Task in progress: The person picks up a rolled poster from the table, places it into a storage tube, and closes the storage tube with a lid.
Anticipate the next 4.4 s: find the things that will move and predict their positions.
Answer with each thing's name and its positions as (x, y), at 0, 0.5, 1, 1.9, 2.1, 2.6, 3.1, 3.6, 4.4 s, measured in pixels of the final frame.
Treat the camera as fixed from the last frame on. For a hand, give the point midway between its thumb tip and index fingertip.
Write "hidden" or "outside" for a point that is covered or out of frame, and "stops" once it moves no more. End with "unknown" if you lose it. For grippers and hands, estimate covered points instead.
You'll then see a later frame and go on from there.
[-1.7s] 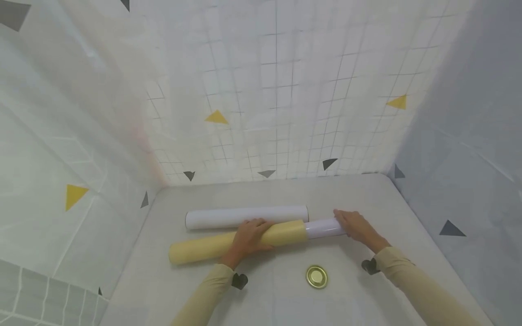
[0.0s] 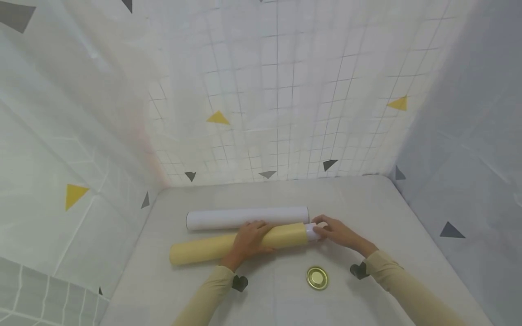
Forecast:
right hand: (318, 227) (315, 229) (312, 231) (308, 229) (309, 229) (320, 228) (323, 237) (316, 263) (319, 268)

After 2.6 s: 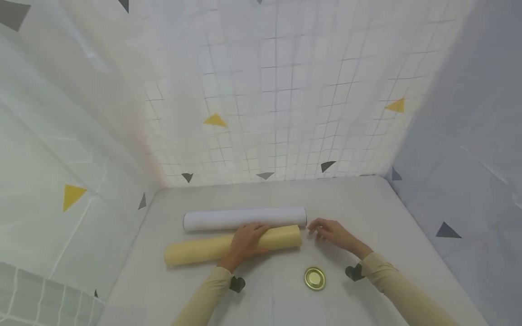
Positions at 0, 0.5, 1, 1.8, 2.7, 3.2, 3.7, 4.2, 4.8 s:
round gold metal lid: (315, 278) (315, 278) (315, 278) (314, 277) (312, 251) (318, 233) (318, 232) (311, 235) (309, 237)
right hand: (318, 230) (320, 240) (314, 265) (316, 270) (312, 244) (317, 225) (315, 229) (312, 225) (307, 225)

